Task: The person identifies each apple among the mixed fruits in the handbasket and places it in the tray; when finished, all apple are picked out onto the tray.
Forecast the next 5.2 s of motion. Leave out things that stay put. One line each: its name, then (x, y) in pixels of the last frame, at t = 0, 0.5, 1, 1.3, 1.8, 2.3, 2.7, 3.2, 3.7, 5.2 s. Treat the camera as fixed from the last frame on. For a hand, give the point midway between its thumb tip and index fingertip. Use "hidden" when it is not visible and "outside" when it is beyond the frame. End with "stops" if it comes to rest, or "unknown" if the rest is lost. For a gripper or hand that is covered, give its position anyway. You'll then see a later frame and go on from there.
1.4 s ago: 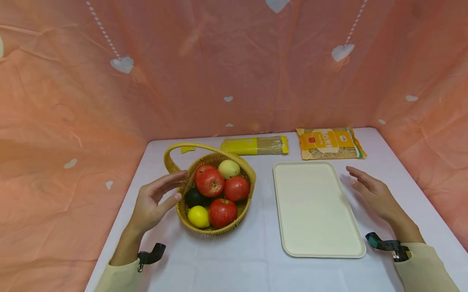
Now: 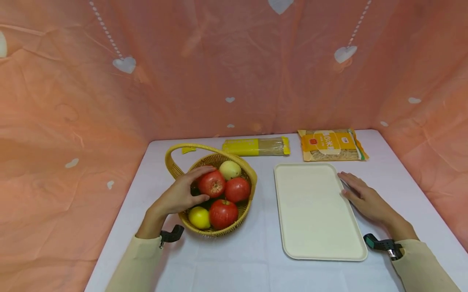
red apple: (212, 184) (210, 184) (210, 191) (230, 207) (276, 209) (311, 198) (318, 188) (325, 184) (330, 190) (328, 192)
left hand: (210, 184) (207, 183) (203, 188) (224, 203) (272, 208) (309, 197) (317, 185) (325, 181) (329, 184) (218, 218)

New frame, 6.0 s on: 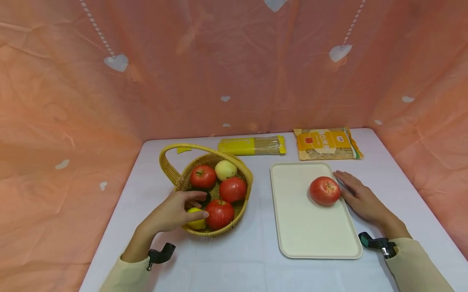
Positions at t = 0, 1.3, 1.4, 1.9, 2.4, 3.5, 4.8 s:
red apple: (219, 214) (222, 204) (227, 206) (273, 214) (293, 204) (298, 191) (297, 190)
left hand: (205, 207) (220, 204) (224, 205) (268, 214) (291, 203) (296, 189) (295, 213)

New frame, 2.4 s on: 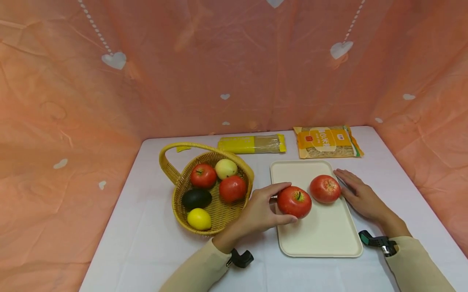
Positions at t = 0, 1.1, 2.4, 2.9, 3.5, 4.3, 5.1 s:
red apple: (294, 203) (298, 190) stops
left hand: (292, 202) (297, 188) (296, 212) (231, 194) (222, 188) (231, 194) (227, 185)

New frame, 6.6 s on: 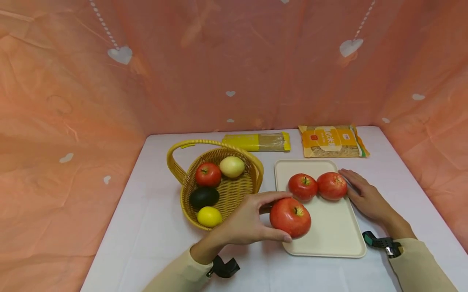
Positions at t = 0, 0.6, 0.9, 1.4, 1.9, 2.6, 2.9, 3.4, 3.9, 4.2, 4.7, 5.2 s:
red apple: (290, 217) (331, 220) (339, 221) stops
left hand: (290, 218) (334, 218) (341, 218) (340, 220) (337, 217) (338, 217) (337, 218) (330, 227) (258, 206) (222, 188) (204, 176) (207, 177)

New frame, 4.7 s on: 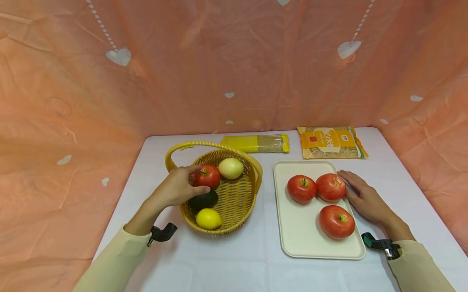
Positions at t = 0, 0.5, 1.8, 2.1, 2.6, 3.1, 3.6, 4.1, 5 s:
red apple: (207, 177) (209, 176) (214, 179) (214, 172) (220, 178) (243, 205) (283, 222) (300, 222) (302, 222)
left hand: (203, 178) (206, 179) (213, 176) (213, 170) (217, 177) (240, 203) (280, 221) (298, 221) (303, 220)

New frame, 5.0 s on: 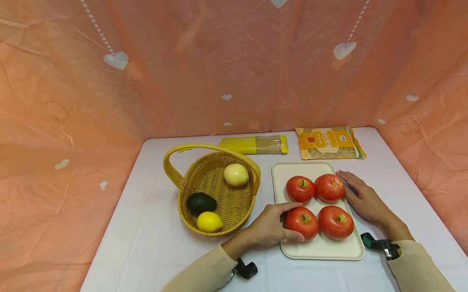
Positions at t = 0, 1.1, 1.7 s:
left hand: (302, 221) (296, 218) (216, 188)

